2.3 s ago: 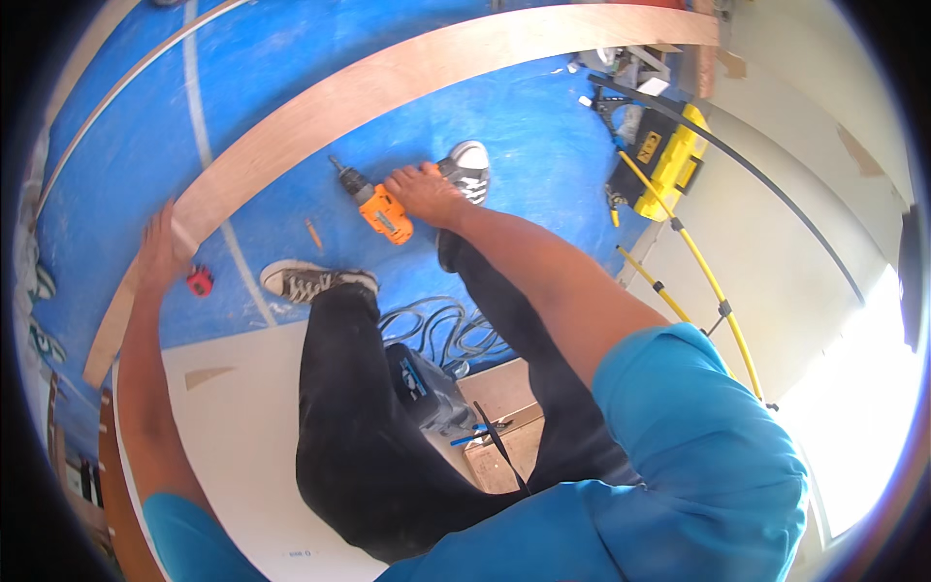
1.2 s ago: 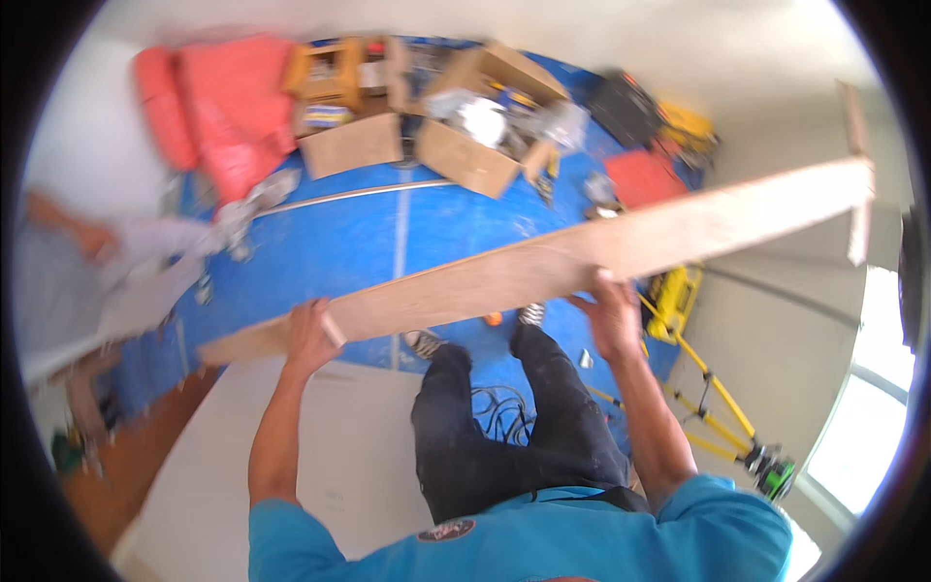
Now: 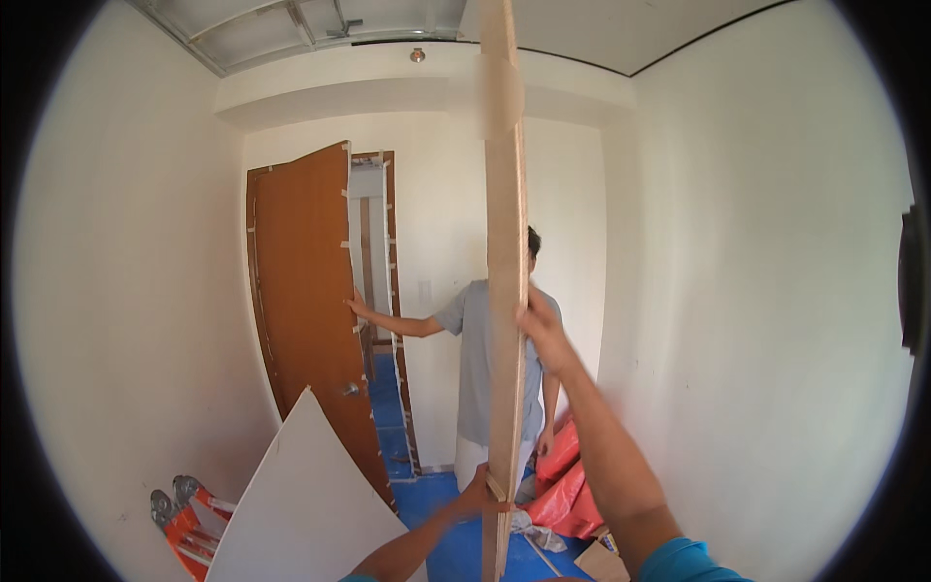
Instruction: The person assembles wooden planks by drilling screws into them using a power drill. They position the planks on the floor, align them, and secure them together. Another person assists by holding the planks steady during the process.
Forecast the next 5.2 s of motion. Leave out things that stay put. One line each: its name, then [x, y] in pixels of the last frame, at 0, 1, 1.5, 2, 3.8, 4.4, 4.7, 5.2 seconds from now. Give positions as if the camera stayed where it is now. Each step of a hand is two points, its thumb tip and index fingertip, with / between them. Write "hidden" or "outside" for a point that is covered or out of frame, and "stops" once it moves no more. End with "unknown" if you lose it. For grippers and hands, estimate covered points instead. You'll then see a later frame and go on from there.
long T-shaped plywood plank assembly: [506, 306] [501, 299] [544, 297] [544, 298] [540, 407] [532, 299] [531, 294] [525, 306]
left hand: [515, 506]/[493, 463] [513, 499]/[485, 458] [531, 499]/[510, 470] [538, 492]/[516, 460] [532, 497]/[507, 465] [521, 496]/[499, 466] [518, 497]/[495, 464] [512, 497]/[492, 463]
right hand: [510, 308]/[513, 274] [490, 349]/[486, 329] [527, 341]/[525, 321] [531, 330]/[527, 312] unknown

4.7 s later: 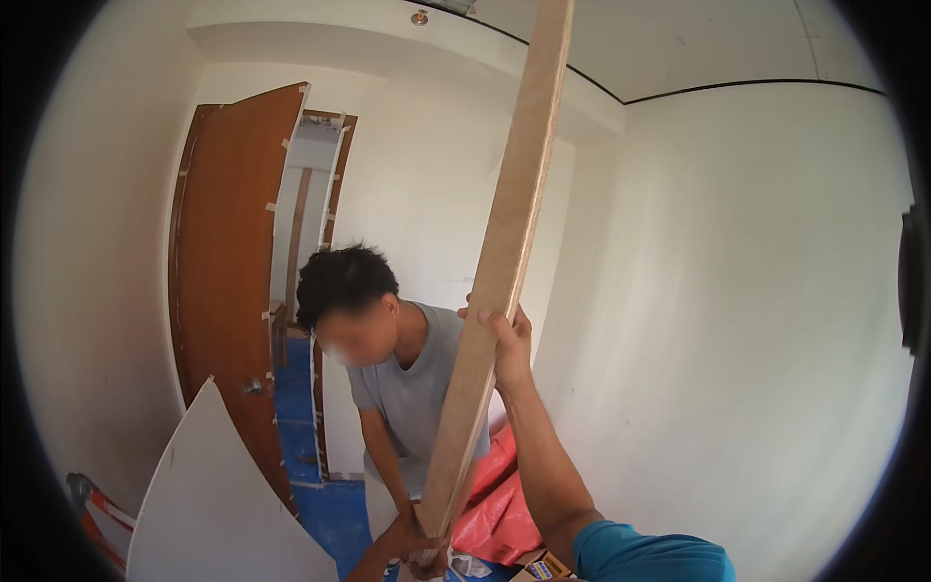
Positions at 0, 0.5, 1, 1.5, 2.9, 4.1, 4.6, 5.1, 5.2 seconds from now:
long T-shaped plywood plank assembly: [490, 313] [482, 326] [445, 424] [442, 433] [470, 328] [478, 322] stops
left hand: [446, 542]/[418, 500] [440, 543]/[415, 498] [430, 550]/[403, 504] [434, 548]/[408, 505] [432, 537]/[410, 499] [435, 540]/[411, 503] [429, 533]/[410, 495] [434, 539]/[414, 503] [437, 541]/[415, 503]
right hand: [483, 312]/[477, 295] [477, 308]/[470, 293] [468, 295]/[450, 280] [471, 303]/[450, 282] [464, 318]/[455, 303] [469, 320]/[462, 306] [457, 323]/[455, 310] [458, 318]/[454, 304] [464, 319]/[461, 302]

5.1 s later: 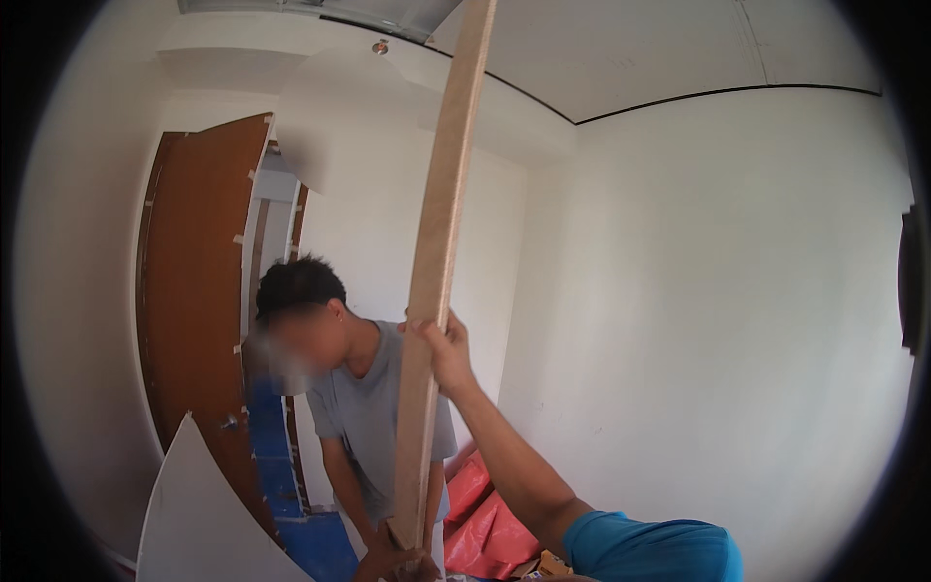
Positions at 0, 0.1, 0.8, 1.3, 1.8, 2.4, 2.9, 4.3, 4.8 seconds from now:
long T-shaped plywood plank assembly: [425, 327] [430, 330] [431, 390] [430, 464] [368, 426] [420, 384] [442, 363] [550, 430] [558, 580]
left hand: [421, 554]/[396, 520] [425, 555]/[396, 520] [440, 557]/[410, 524] [420, 554]/[396, 519] [387, 567]/[359, 529] [395, 579]/[377, 542] [400, 572]/[376, 536] outside/[393, 572] outside

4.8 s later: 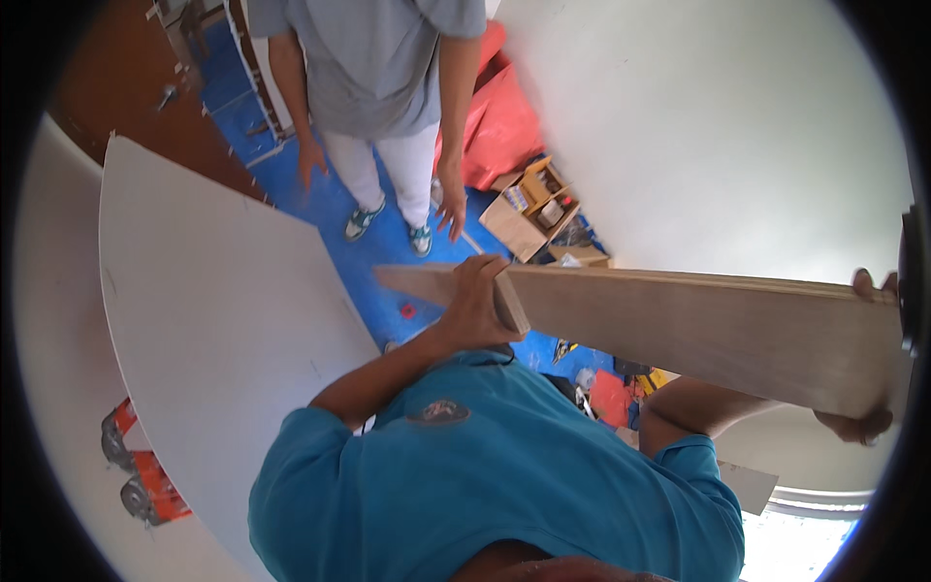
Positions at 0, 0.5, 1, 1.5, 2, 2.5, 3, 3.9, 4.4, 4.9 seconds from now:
long T-shaped plywood plank assembly: [684, 323] [656, 335] [607, 324] [594, 313] [553, 289] [505, 300] [485, 313] [499, 315] [477, 299] [495, 310]
left hand: [522, 325]/[508, 262] [529, 321]/[545, 256] [493, 273]/[523, 218] [429, 241]/[461, 206] [390, 224]/[419, 198] [394, 250]/[414, 231] [420, 275]/[438, 258] [410, 276]/[429, 262] stops

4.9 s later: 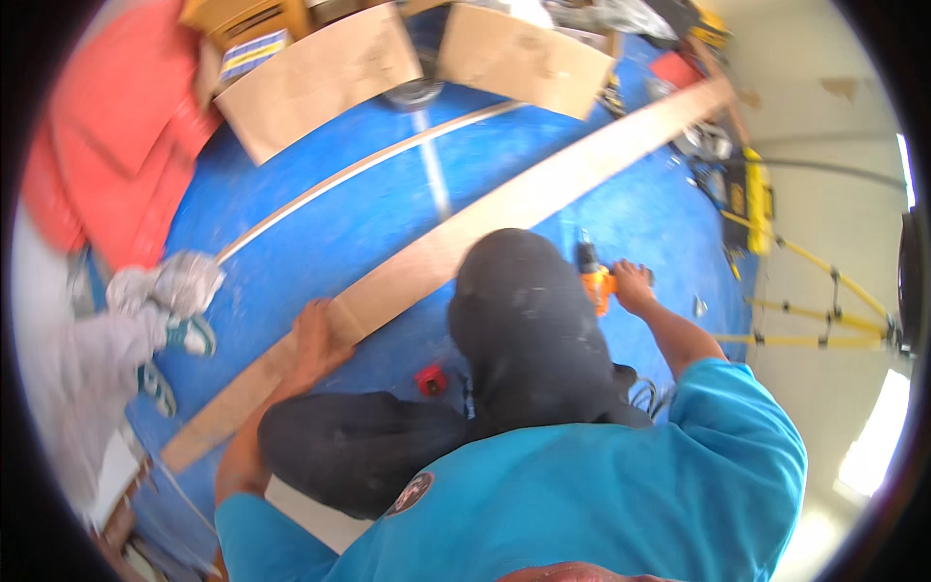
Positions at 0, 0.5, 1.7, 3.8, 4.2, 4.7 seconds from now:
left hand: [349, 344]/[328, 297] [342, 346]/[324, 296] [483, 157]/[458, 113] [456, 176]/[437, 130] [471, 173]/[451, 134] [475, 170]/[462, 133]
right hand: [621, 287]/[616, 270] [604, 300]/[610, 274] [587, 304]/[590, 289] [704, 132]/[704, 133] [696, 138]/[697, 138] [697, 136]/[697, 136]

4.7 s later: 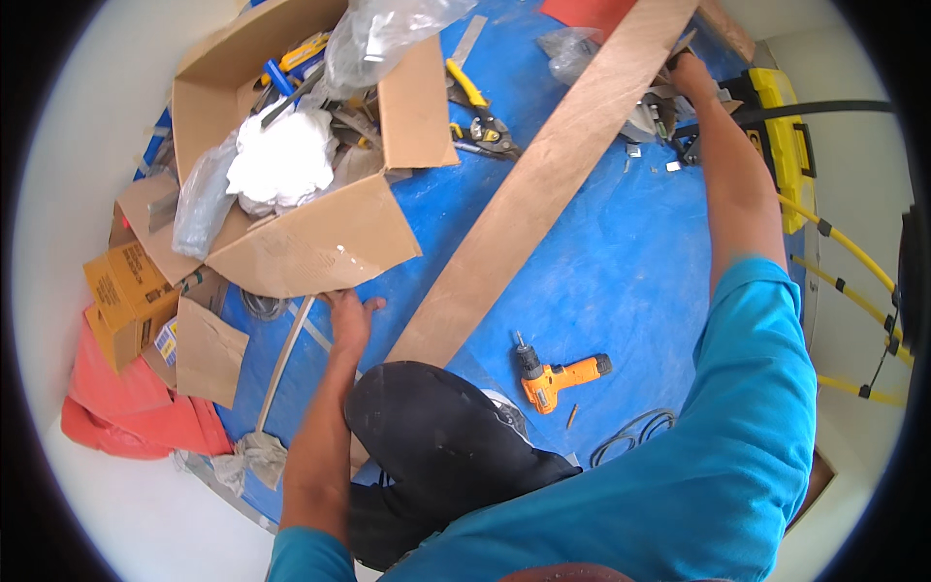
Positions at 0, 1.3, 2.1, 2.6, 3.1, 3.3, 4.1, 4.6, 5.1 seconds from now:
bunch of black screws: hidden hidden [496, 232] [353, 375] [357, 358] [333, 359] [262, 452] outside outside
left hand: [380, 301]/[350, 268] [390, 293]/[347, 254] [361, 289]/[321, 261] [319, 368]/[341, 355] [331, 347]/[342, 349] [309, 346]/[321, 343] [248, 448]/[256, 441] [290, 578]/[296, 567] outside/[273, 576]
right hand: [673, 65]/[675, 62] [714, 59]/[724, 65] [508, 238]/[501, 238] [348, 377]/[358, 373] [377, 383]/[380, 365] [506, 345]/[513, 332] [577, 392]/[600, 379] [560, 514]/[569, 492] outside

